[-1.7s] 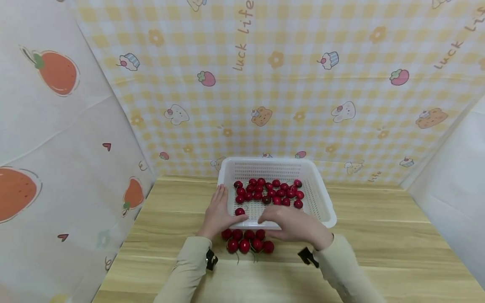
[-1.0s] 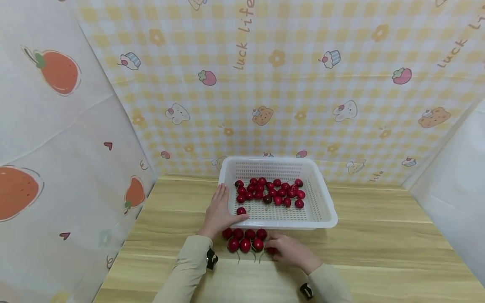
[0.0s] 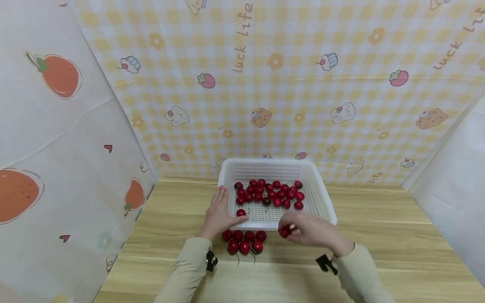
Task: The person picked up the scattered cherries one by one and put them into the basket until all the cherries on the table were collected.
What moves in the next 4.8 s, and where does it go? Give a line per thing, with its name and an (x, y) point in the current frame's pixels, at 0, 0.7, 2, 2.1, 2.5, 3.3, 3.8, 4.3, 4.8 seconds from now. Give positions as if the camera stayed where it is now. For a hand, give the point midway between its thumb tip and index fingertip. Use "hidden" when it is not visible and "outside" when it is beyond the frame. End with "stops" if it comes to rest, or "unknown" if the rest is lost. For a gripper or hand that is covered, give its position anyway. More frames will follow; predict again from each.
red cherry: (285, 231) (256, 173) (244, 185) stops
red cherry: (261, 236) (261, 236) (261, 236) (261, 236) (261, 236) (263, 234) (264, 236) (273, 247) (277, 242)
red cherry: (249, 237) (249, 237) (249, 237) (249, 237) (249, 237) (249, 237) (249, 237) (261, 239) (269, 248)
right hand: (280, 237) (253, 179) (243, 180) (245, 189) (251, 256) (264, 247) (264, 246) (271, 251) (272, 247)

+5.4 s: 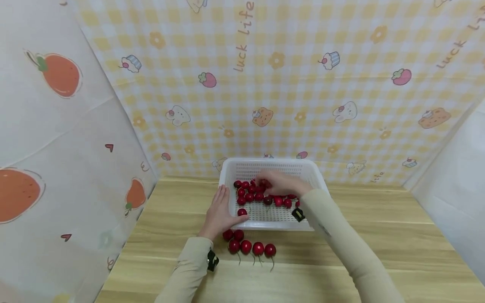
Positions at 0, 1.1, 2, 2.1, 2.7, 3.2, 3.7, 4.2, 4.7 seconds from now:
red cherry: (264, 183) (249, 197) (253, 205) stops
red cherry: (271, 250) (271, 250) (270, 250) (270, 251) (275, 260) (279, 263) (282, 233) (270, 192) (258, 194)
right hand: (258, 193) (246, 197) (263, 259) (265, 260) (271, 267) (275, 269) (278, 241) (267, 201) (260, 195)

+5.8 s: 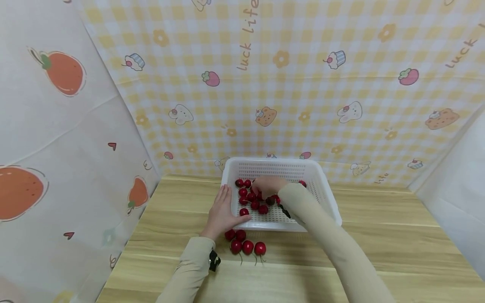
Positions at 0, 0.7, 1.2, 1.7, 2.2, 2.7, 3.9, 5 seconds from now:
red cherry: (260, 248) (260, 249) (260, 249) (266, 259) (271, 256) (278, 215) (280, 179) (282, 188)
right hand: (259, 199) (254, 263) (257, 265) (263, 267) (267, 263) (272, 223) (278, 185) (256, 246)

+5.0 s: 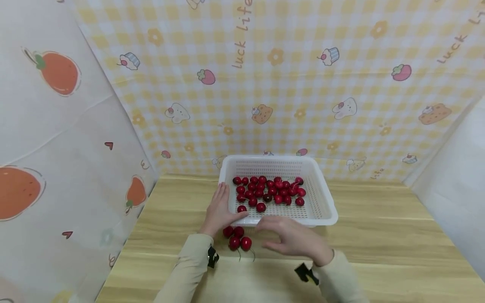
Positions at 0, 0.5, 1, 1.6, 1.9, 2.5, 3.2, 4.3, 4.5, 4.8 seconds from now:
red cherry: (246, 243) (245, 245) (252, 253) (260, 254) (264, 252) (251, 193) (249, 200) (253, 212) stops
right hand: (253, 241) (242, 255) (248, 259) (257, 262) (258, 258) (249, 201) (249, 205) (247, 249) (239, 259) (229, 261)

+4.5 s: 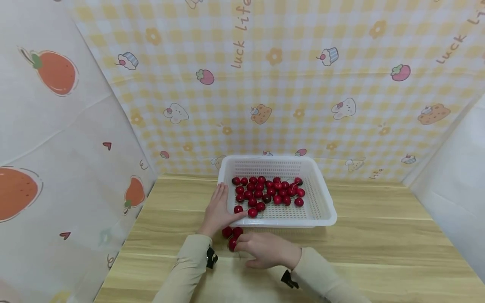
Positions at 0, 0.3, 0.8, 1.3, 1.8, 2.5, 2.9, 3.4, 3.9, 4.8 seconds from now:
red cherry: (233, 244) (233, 245) (241, 256) (256, 261) (265, 249) (269, 195) (271, 190) (270, 194) (271, 198) (272, 210)
right hand: (238, 260) (227, 261) (237, 264) (251, 267) (260, 254) (267, 203) (271, 197) (270, 201) (269, 204) (242, 252)

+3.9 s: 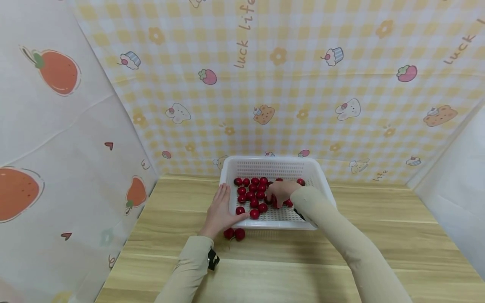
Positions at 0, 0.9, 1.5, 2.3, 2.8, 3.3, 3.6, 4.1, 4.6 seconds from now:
red cherry: (274, 199) (274, 211) stops
red cherry: (239, 234) (239, 234) (245, 238) (265, 251) (284, 199) (288, 190) (288, 194) (288, 218) (288, 218)
right hand: (272, 206) (244, 254) (241, 249) (259, 256) (276, 208) (286, 197) (288, 201) (288, 201) (277, 205)

